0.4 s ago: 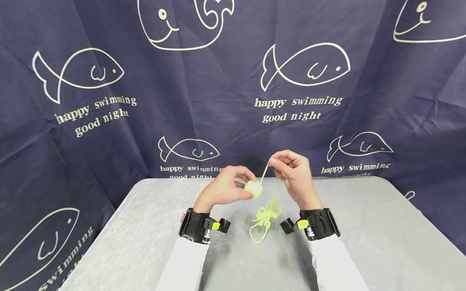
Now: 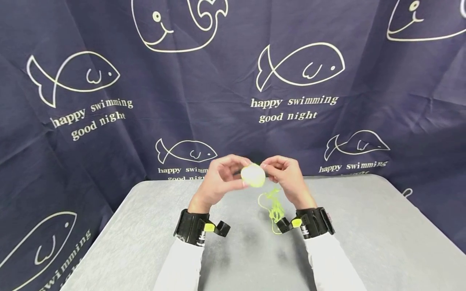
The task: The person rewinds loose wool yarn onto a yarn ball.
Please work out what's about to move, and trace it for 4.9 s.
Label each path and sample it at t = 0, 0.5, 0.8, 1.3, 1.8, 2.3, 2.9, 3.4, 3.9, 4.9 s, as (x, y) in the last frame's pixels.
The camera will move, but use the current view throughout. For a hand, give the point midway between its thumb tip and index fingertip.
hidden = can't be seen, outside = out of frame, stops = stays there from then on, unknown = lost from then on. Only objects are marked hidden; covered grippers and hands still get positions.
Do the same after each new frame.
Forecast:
yellow-green yarn ball with its strand: (253, 175) (233, 156) (243, 179) (254, 196) (232, 152) (250, 189) (242, 161) (229, 155) (249, 194) (230, 152)
left hand: (247, 177) (230, 157) (241, 181) (249, 195) (229, 153) (248, 190) (234, 163) (227, 156) (246, 195) (226, 153)
right hand: (260, 166) (248, 180) (258, 166) (269, 157) (248, 185) (265, 162) (254, 174) (248, 183) (272, 158) (248, 184)

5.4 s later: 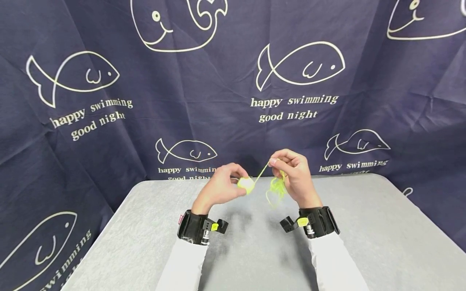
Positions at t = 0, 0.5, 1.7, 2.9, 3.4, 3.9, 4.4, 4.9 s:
yellow-green yarn ball with its strand: (246, 185) (256, 178) (251, 195) (232, 156) (253, 191) (248, 166) (232, 155) (246, 203)
left hand: (244, 185) (248, 179) (246, 194) (230, 155) (251, 191) (241, 169) (230, 157) (242, 203)
right hand: (270, 162) (263, 165) (272, 159) (247, 177) (260, 165) (255, 169) (251, 175) (279, 154)

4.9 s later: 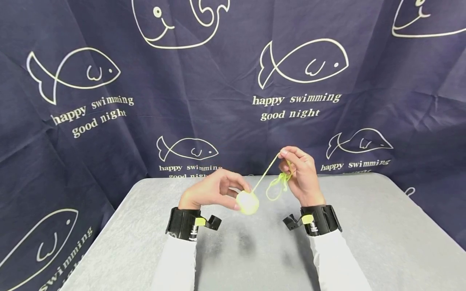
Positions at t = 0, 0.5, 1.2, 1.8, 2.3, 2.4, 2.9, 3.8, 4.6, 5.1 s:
yellow-green yarn ball with its strand: (248, 202) (228, 144) (247, 193) (241, 156) (237, 155) (239, 161) (257, 200) (229, 152) (254, 183) (233, 153)
left hand: (243, 202) (221, 147) (245, 194) (234, 159) (234, 157) (237, 163) (252, 199) (226, 154) (250, 181) (230, 153)
right hand: (280, 153) (255, 179) (275, 162) (256, 176) (252, 181) (256, 175) (270, 160) (253, 177) (264, 164) (246, 185)

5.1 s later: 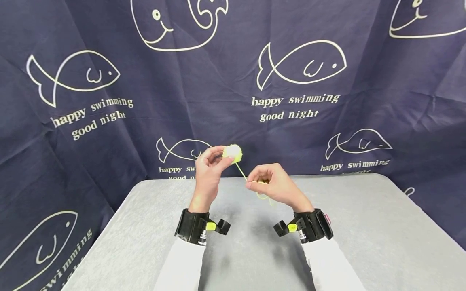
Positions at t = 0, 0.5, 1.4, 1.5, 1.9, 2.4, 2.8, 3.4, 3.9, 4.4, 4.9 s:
yellow-green yarn ball with its strand: (232, 154) (245, 186) (225, 147) (227, 151) (243, 192) (236, 156) (229, 154) (248, 201) (233, 151) (240, 170) (249, 180)
left hand: (229, 154) (243, 185) (221, 150) (223, 152) (240, 192) (226, 158) (226, 155) (245, 200) (225, 154) (237, 170) (244, 179)
right hand: (246, 186) (267, 162) (244, 185) (245, 183) (271, 159) (252, 173) (245, 186) (267, 157) (245, 182) (255, 170) (258, 167)

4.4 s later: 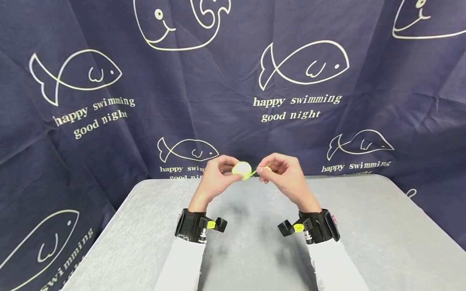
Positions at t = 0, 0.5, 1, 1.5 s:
yellow-green yarn ball with its strand: (242, 171) (250, 180) (235, 153) (243, 166)
left hand: (239, 170) (245, 180) (230, 154) (240, 167)
right hand: (256, 171) (259, 167) (245, 185) (257, 166)

